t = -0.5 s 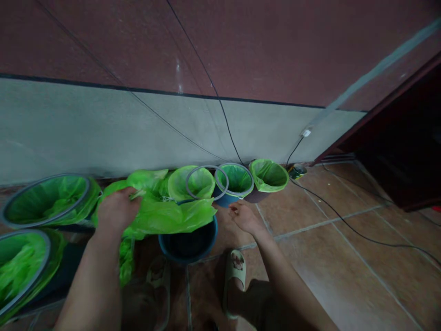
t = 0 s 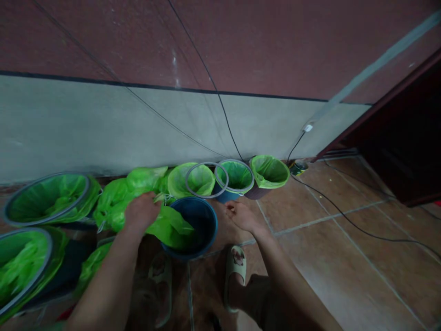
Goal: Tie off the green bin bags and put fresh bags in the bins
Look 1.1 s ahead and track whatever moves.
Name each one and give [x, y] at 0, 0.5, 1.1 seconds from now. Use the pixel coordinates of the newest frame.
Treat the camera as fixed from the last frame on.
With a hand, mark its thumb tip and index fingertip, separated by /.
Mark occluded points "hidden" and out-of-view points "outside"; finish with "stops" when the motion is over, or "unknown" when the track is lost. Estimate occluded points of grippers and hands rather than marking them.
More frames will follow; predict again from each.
green plastic bin bag: [171, 227] [200, 232] [191, 233]
left hand: [159, 202]/[155, 203] [204, 224]/[207, 221] [187, 210]/[193, 214]
right hand: [226, 211]/[223, 210] [200, 227]/[199, 222] [210, 227]/[206, 216]

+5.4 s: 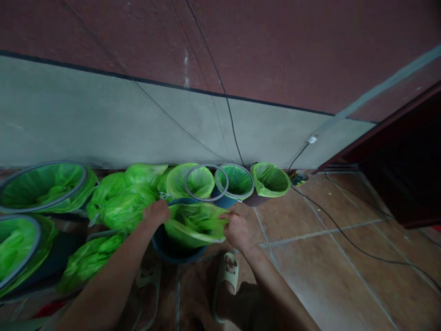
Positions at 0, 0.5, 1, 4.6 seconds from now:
green plastic bin bag: [196, 224] [179, 223] [175, 234] [182, 239]
left hand: [166, 212]/[166, 213] [132, 226]/[134, 230] [132, 219]/[134, 223] [179, 206]/[179, 201]
right hand: [229, 226]/[219, 219] [216, 246]/[215, 250] [207, 244]/[210, 247] [208, 211]/[211, 211]

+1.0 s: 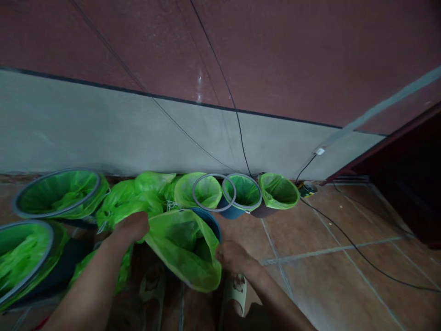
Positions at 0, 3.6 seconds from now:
left hand: [143, 229]/[144, 233] [188, 216]/[188, 211]
right hand: [217, 259]/[220, 262] [217, 223]/[219, 222]

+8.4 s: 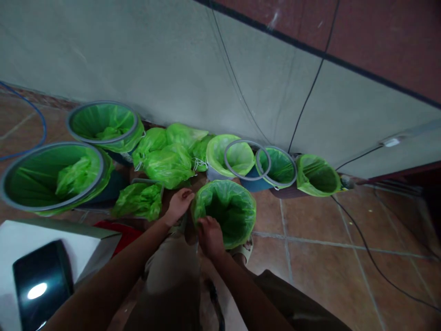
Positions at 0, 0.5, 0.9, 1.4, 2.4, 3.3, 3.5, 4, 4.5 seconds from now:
green plastic bin bag: [225, 213] [223, 215] [221, 214] [223, 213] [220, 211] [216, 214] [216, 214] [217, 215] [216, 202]
dark blue round bin: [225, 215] [224, 215] [222, 214] [224, 214] [221, 212] [217, 214] [217, 214] [218, 215] [217, 202]
left hand: [195, 195]/[194, 195] [207, 199]/[200, 186] [211, 187]/[212, 183] [218, 191]/[217, 188] [196, 200]/[190, 199] [207, 186]/[206, 184] [206, 186]/[206, 184] [201, 189]/[200, 189] [190, 183]/[181, 177]
right hand: [200, 227]/[197, 221] [233, 197]/[232, 192] [241, 188]/[239, 187] [240, 187]/[236, 185] [244, 185]/[243, 181] [231, 190]/[228, 190] [225, 178]/[225, 177] [221, 186]/[220, 177] [235, 179]/[234, 174]

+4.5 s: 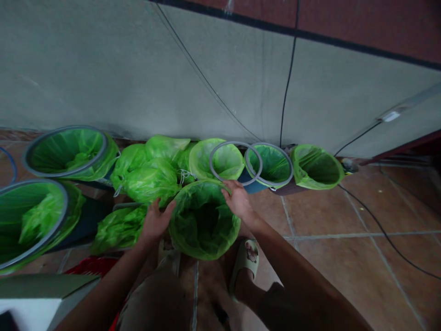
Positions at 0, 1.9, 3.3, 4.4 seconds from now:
green plastic bin bag: [205, 220] [208, 236] [208, 228] [212, 232]
dark blue round bin: [205, 222] [208, 237] [208, 230] [211, 233]
left hand: [172, 203]/[163, 197] [195, 202]/[194, 201] [191, 198]/[192, 194] [192, 208]/[180, 196]

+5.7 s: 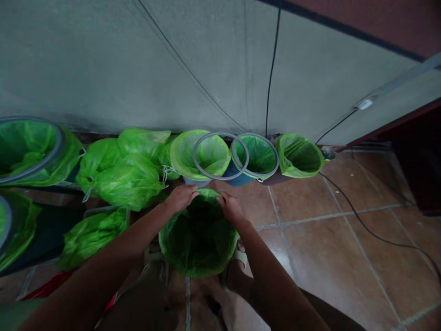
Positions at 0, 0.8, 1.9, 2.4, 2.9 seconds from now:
gray plastic bin rim ring: [220, 156] [222, 154] [198, 232] [198, 231] [197, 226]
left hand: [198, 194]/[200, 191] [187, 179]/[184, 173] [160, 232]/[158, 232] [163, 232]/[160, 237] [158, 211]/[157, 210]
right hand: [219, 198]/[216, 197] [239, 166]/[237, 169] [234, 227]/[234, 216] [230, 228]/[227, 225] [235, 214]/[235, 215]

